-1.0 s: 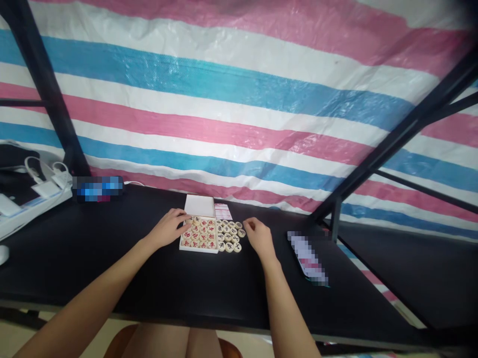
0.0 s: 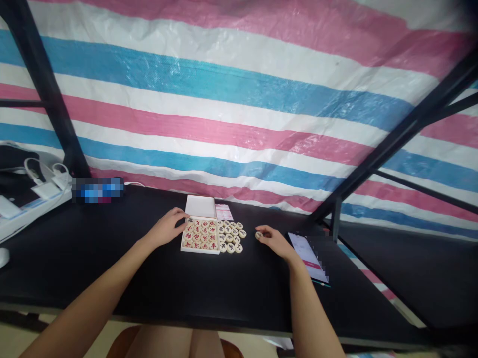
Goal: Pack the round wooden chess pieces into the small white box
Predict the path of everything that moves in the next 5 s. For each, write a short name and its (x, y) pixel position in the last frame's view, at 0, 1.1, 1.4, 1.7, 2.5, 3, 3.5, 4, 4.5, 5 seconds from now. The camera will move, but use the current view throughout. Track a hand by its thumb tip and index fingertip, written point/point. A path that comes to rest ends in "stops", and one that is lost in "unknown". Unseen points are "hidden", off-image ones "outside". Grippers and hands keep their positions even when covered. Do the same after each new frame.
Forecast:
round wooden chess piece with black character: (258, 235) (245, 240) stops
round wooden chess piece with black character: hidden hidden hidden hidden hidden hidden (207, 230) (238, 224) (248, 246) (246, 248)
left hand: (188, 223)/(191, 218) (188, 223)/(190, 219) (188, 223)/(191, 219) (188, 223)/(191, 219) (193, 225)/(195, 222) (196, 229)/(199, 229) (205, 234)/(208, 227) (195, 227)/(198, 224) (193, 236)/(193, 231) (193, 233)/(191, 229)
right hand: (260, 235)/(257, 228) (253, 234)/(246, 225) (255, 235)/(242, 222) (253, 235)/(241, 223) (253, 232)/(244, 220) (253, 229)/(245, 219) (211, 237)/(206, 225) (240, 225)/(239, 223) (251, 247)/(251, 245) (251, 234)/(251, 236)

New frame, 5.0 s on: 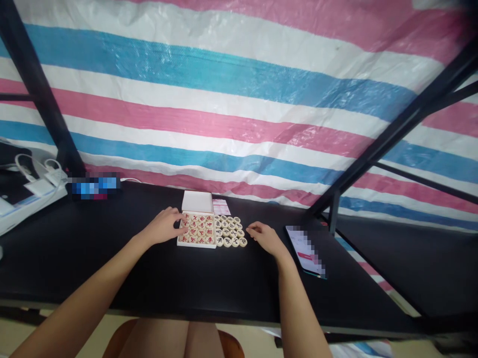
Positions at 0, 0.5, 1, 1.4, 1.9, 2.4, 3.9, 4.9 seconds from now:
left hand: (188, 228)/(187, 225) (189, 224)/(187, 223) (185, 218)/(185, 215) (188, 215)/(184, 216) (188, 218)/(184, 217) (185, 213)/(183, 210) (183, 218)/(188, 211) (184, 217)/(186, 212)

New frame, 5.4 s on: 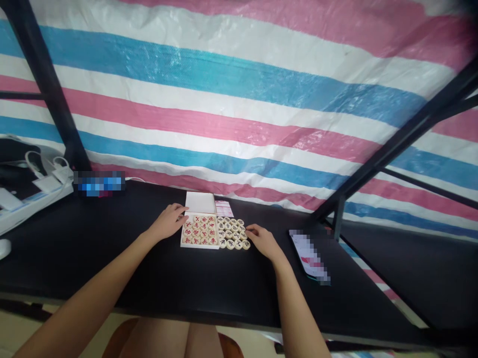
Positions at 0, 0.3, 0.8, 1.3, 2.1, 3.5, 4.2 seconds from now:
round wooden chess piece with red character: (187, 226) (187, 224) (186, 222) (173, 225) hidden (178, 223) (178, 223)
round wooden chess piece with red character: (187, 233) (187, 233) (187, 233) (187, 233) (186, 233) (174, 231) hidden
left hand: (187, 216)/(190, 210) (190, 223)/(191, 220) (192, 224)/(189, 224) (178, 225)/(171, 225) (190, 234)/(189, 232) (179, 229)/(166, 237) (189, 242)/(188, 241)

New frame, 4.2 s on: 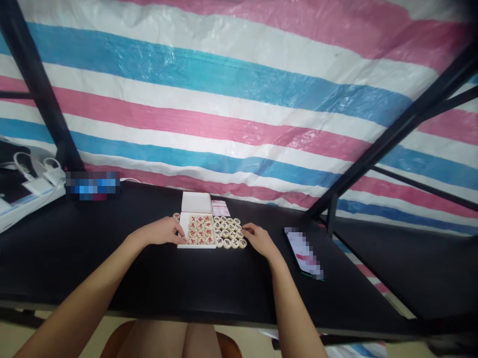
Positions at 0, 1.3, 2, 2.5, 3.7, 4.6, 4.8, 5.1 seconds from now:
round wooden chess piece with red character: (183, 239) (183, 236) (165, 239) (170, 239) stops
round wooden chess piece with red character: hidden hidden hidden hidden (177, 211) (169, 212) stops
left hand: (186, 242)/(185, 241) (186, 240)/(188, 240) (170, 241)/(164, 240) (173, 209)/(169, 218) (183, 212)/(182, 215) (172, 213)/(171, 211) (171, 216)/(172, 216) (175, 212)/(175, 207)
right hand: (244, 230)/(241, 230) (243, 230)/(241, 231) (243, 230)/(241, 231) (247, 221)/(244, 219) (201, 224)/(202, 221) (188, 234)/(188, 229) (193, 230)/(190, 228) (194, 230)/(192, 230)

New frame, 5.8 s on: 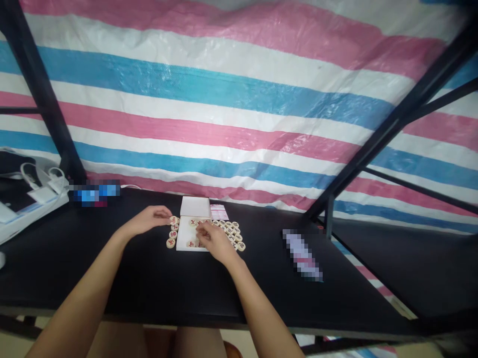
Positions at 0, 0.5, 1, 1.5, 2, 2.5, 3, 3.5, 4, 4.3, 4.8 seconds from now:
round wooden chess piece with red character: (173, 220) (166, 227) stops
round wooden chess piece with red character: hidden (193, 243) (193, 238) (192, 232) (182, 255) (196, 268) (194, 272) (158, 243) (167, 235) stops
left hand: (174, 222)/(173, 220) (165, 225)/(161, 228) (171, 214)/(172, 217) (187, 229)/(187, 231) (183, 253)/(185, 257) (192, 266)/(195, 273) (192, 272)/(196, 265) (161, 245)/(161, 244) (161, 236)/(167, 228) (164, 243)/(164, 245) (179, 221)/(182, 223)
right hand: (199, 235)/(195, 231) (196, 243)/(188, 247) (192, 242)/(189, 242) (192, 239)/(190, 228) (210, 260)/(208, 256) (198, 273)/(196, 273) (198, 275)/(193, 271) (199, 276)/(193, 264) (199, 275)/(193, 267) stops

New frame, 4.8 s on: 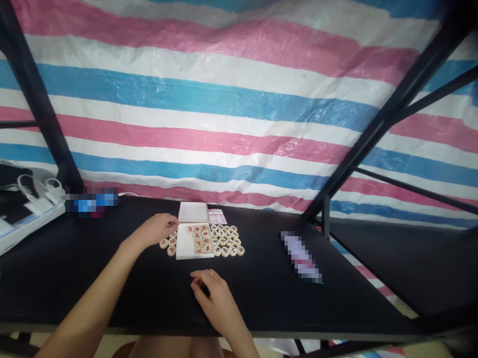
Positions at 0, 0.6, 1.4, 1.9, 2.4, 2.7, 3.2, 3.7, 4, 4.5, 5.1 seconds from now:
round wooden chess piece with red character: (190, 229) (190, 228) (192, 275) (192, 277) (194, 279) (178, 267) (161, 255) stops
round wooden chess piece with red character: hidden hidden (197, 251) (197, 251) (197, 251) (197, 251) (197, 251) (198, 248) (197, 244) (196, 246) (194, 275)
left hand: (177, 228)/(180, 230) (189, 229)/(192, 230) (190, 279)/(195, 278) (185, 277)/(195, 276) (193, 281)/(198, 276) (175, 273)/(179, 261) (159, 260)/(158, 264) (159, 263)/(164, 261) (161, 265)/(166, 265) (162, 266)/(167, 265) (190, 277)/(195, 279)
right hand: (196, 285)/(189, 278) (196, 285)/(189, 278) (198, 275)/(192, 274) (196, 278)/(192, 276) (200, 282)/(193, 277) (200, 280)/(195, 269) (194, 274)/(191, 263) (198, 250)/(197, 250) (199, 250)/(198, 248) (194, 254)/(194, 246) (196, 277)/(192, 272)

